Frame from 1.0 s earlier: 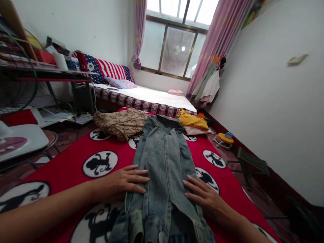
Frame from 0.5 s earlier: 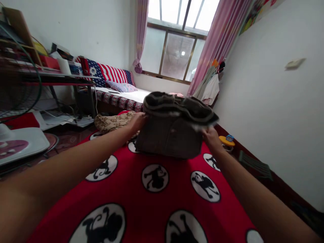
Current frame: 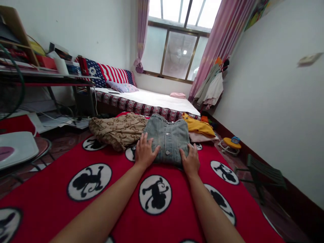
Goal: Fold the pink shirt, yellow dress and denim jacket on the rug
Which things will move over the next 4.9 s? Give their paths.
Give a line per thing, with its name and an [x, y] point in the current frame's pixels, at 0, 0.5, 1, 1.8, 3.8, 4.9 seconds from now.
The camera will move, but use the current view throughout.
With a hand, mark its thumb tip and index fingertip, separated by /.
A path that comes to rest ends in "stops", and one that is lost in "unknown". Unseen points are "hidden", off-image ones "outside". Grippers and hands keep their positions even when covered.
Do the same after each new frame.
blue denim jacket: [168, 139] [167, 146] [165, 188] [163, 186] [191, 136] [175, 166]
left hand: [158, 147]/[153, 140] [145, 135]/[145, 126] [147, 162]/[146, 150] [166, 160]/[165, 150] [152, 143]/[157, 132] [163, 156]/[169, 156]
right hand: [181, 150]/[187, 145] [190, 148]/[193, 138] [191, 159]/[192, 150] [172, 154]/[175, 147] unknown

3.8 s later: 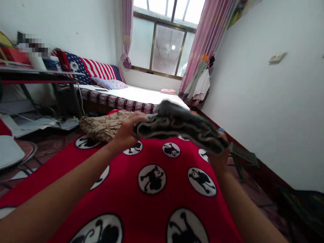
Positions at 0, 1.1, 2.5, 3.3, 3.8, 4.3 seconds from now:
blue denim jacket: [180, 126] [167, 154] [171, 154] [171, 157] [175, 131] hidden
left hand: [146, 135]/[150, 125] [157, 146]/[162, 146] [161, 159]/[164, 154] [162, 158]/[163, 154] [136, 140]/[135, 134] [145, 143]/[144, 138]

